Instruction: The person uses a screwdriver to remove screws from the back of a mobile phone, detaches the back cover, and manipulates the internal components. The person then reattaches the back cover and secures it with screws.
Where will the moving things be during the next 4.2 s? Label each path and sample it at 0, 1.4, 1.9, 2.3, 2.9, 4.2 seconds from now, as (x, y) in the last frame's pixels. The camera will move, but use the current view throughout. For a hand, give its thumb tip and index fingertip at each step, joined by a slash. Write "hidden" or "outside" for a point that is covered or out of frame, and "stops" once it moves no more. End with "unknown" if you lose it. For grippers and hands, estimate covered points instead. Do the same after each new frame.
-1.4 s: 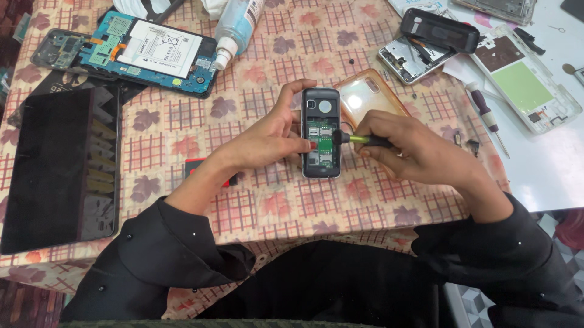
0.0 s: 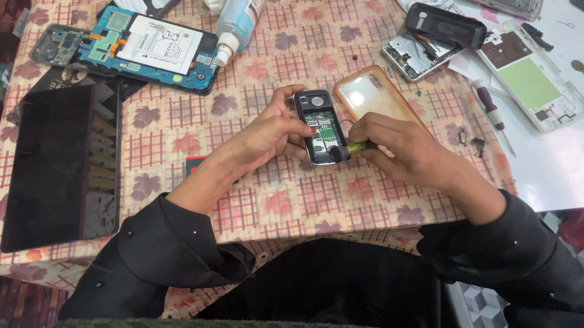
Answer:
green and black screwdriver: (361, 147) (403, 125) (377, 131) (374, 132) (370, 148) (372, 144)
left hand: (310, 129)/(302, 88) (310, 138)/(307, 83) (316, 142)/(310, 85) (316, 141)/(307, 84) (318, 142)/(309, 84) (302, 153)/(298, 99)
right hand: (361, 158)/(353, 143) (387, 147)/(385, 112) (373, 143)/(409, 96) (367, 150)/(399, 104) (378, 159)/(400, 125) (358, 160)/(400, 119)

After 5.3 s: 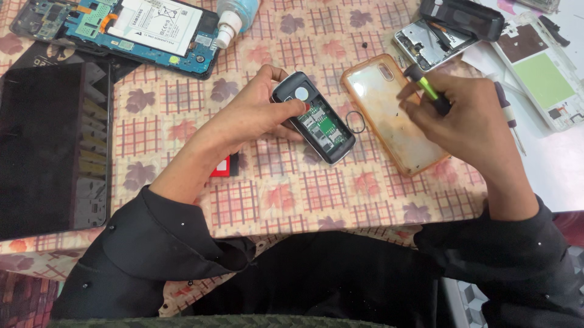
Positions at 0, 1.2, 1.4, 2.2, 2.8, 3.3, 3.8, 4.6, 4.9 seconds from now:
green and black screwdriver: (433, 95) (384, 139) (384, 139) (385, 126) (410, 116) (405, 116) (391, 125) (374, 145) (376, 144)
left hand: (305, 104)/(291, 81) (307, 98)/(303, 81) (306, 100)/(302, 82) (306, 102)/(303, 83) (306, 102)/(305, 83) (307, 104)/(305, 83) (306, 107)/(304, 81) stops
right hand: (412, 104)/(418, 101) (369, 147)/(359, 135) (368, 145)/(360, 136) (393, 136)/(372, 120) (401, 132)/(446, 81) (395, 127)/(440, 83) (389, 140)/(425, 102) (370, 156)/(405, 132) (373, 154)/(406, 127)

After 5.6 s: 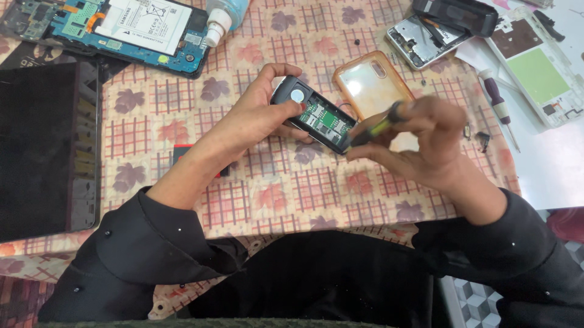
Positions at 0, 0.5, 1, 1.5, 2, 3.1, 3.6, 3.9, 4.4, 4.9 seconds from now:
small black mobile phone: (315, 115) (302, 112) (284, 153) (288, 145) (287, 146) (293, 159) (297, 164) (298, 165) stops
green and black screwdriver: (374, 131) (431, 70) (419, 70) (429, 133) (418, 153) (398, 126) (353, 143) (350, 144) (356, 132) (396, 113)
left hand: (299, 108)/(296, 75) (306, 96)/(312, 94) (319, 140)/(330, 108) (311, 130)/(312, 111) (311, 133)/(314, 112) (322, 159)/(328, 139) (329, 163)/(325, 149) (327, 164)/(324, 149) (325, 165)/(323, 148) (328, 169)/(335, 150)
right hand: (353, 148)/(400, 109) (417, 77)/(498, 9) (415, 83)/(461, 15) (410, 159)/(402, 142) (402, 185)/(401, 160) (392, 145)/(392, 132) (351, 156)/(351, 137) (350, 158)/(347, 139) (355, 148)/(347, 136) (382, 130)/(429, 73)

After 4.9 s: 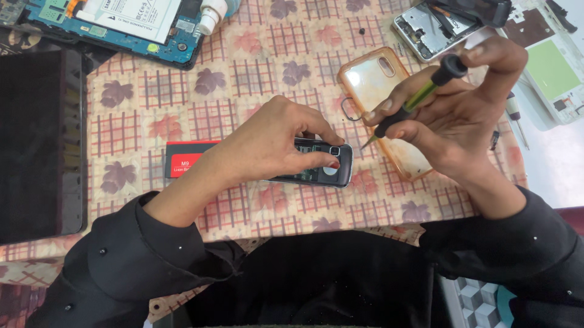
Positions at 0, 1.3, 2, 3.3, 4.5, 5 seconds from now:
small black mobile phone: (304, 162) (305, 165) (304, 165) (305, 158) (297, 143) (313, 132)
green and black screwdriver: (409, 107) (396, 118) (382, 117) (427, 142) (400, 149) (409, 101)
left hand: (332, 164)/(339, 144) (334, 166)/(336, 147) (334, 165)/(338, 146) (338, 171)/(337, 137) (326, 159)/(321, 121) (334, 123)/(332, 108)
right hand: (392, 125)/(450, 63) (378, 135)/(437, 91) (375, 137)/(426, 90) (420, 171)/(412, 139) (405, 172)/(399, 148) (400, 125)/(397, 120)

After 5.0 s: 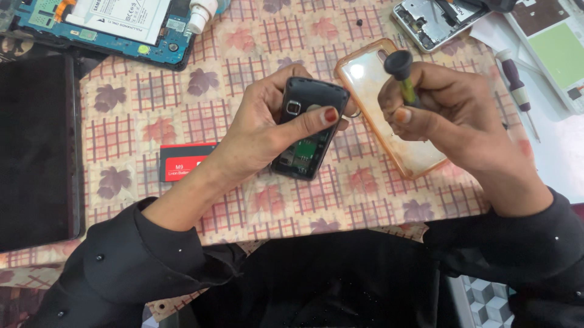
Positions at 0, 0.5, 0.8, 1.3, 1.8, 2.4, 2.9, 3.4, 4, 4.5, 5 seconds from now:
small black mobile phone: (308, 128) (313, 131) (305, 128) (305, 134) (304, 137) (295, 144) (296, 145) stops
green and black screwdriver: (408, 93) (381, 82) (367, 77) (365, 76) (362, 79) (389, 60) (384, 60) (363, 70) (369, 75) (369, 68) (377, 77)
left hand: (329, 118)/(328, 102) (341, 123)/(329, 107) (333, 107)/(329, 93) (322, 98)/(328, 96) (321, 98)/(328, 95) (320, 116)/(323, 101) stops
right hand: (399, 118)/(396, 113) (364, 108)/(365, 100) (347, 97)/(349, 93) (348, 91)/(344, 80) (347, 96)/(340, 84) (382, 74)/outside (370, 79)/(438, 21) (364, 82)/(404, 28) (359, 92)/(406, 36) (359, 86)/(408, 25) (352, 96)/(426, 23)

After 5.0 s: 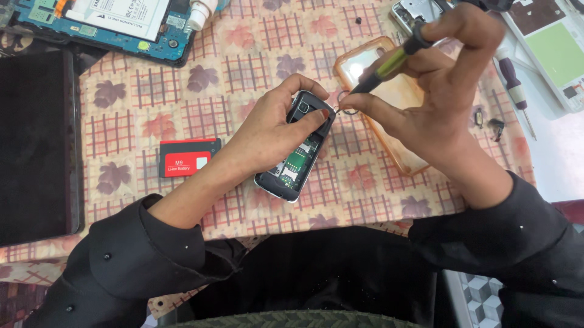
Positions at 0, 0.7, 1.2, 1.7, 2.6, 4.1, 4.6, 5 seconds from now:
small black mobile phone: (296, 146) (297, 146) (285, 117) (289, 117) (294, 116) stops
green and black screwdriver: (380, 75) (377, 84) (362, 98) (349, 113) (354, 120) (349, 120) (358, 108) (357, 109)
left hand: (323, 116)/(324, 101) (325, 112)/(322, 98) (310, 92)/(288, 38) (291, 155)/(293, 129) (296, 165)/(301, 121) (295, 164)/(300, 120) (297, 165)/(300, 121) (295, 172)/(302, 117)
right hand: (354, 95)/(429, 21) (356, 97)/(419, 51) (354, 108)/(414, 35) (336, 131)/(386, 73) (342, 141)/(398, 87) (357, 136)/(387, 83) (361, 118)/(395, 68) (360, 119)/(392, 66)

